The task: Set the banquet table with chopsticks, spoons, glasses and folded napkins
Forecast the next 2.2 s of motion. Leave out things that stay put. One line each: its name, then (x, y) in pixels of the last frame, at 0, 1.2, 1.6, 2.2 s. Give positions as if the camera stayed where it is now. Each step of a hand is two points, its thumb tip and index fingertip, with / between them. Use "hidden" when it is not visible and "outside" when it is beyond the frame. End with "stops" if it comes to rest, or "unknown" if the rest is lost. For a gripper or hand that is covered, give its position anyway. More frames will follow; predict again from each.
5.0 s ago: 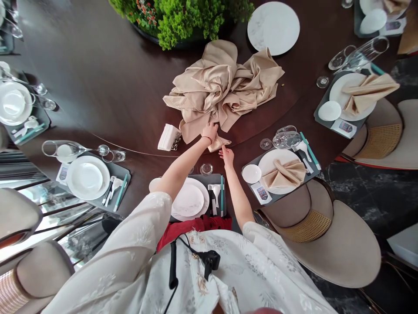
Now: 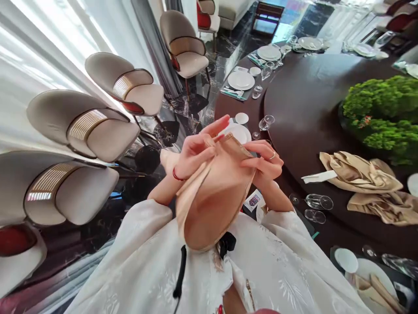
beige cloth napkin: (214, 192) (351, 127) (359, 114) (302, 148)
left hand: (214, 152)/(211, 156) (395, 77)/(387, 76) (339, 94)/(335, 92) (274, 143)/(273, 143)
right hand: (239, 159)/(237, 163) outside unknown

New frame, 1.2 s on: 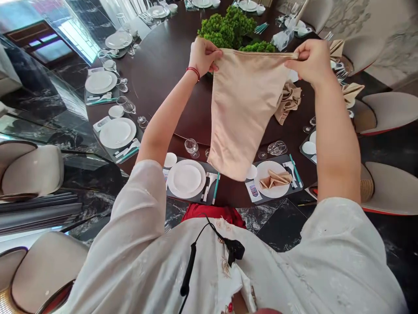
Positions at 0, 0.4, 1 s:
beige cloth napkin: (243, 105) (237, 94) (226, 124)
left hand: (223, 53)/(219, 55) (211, 93)/(206, 93) (210, 142)/(210, 143)

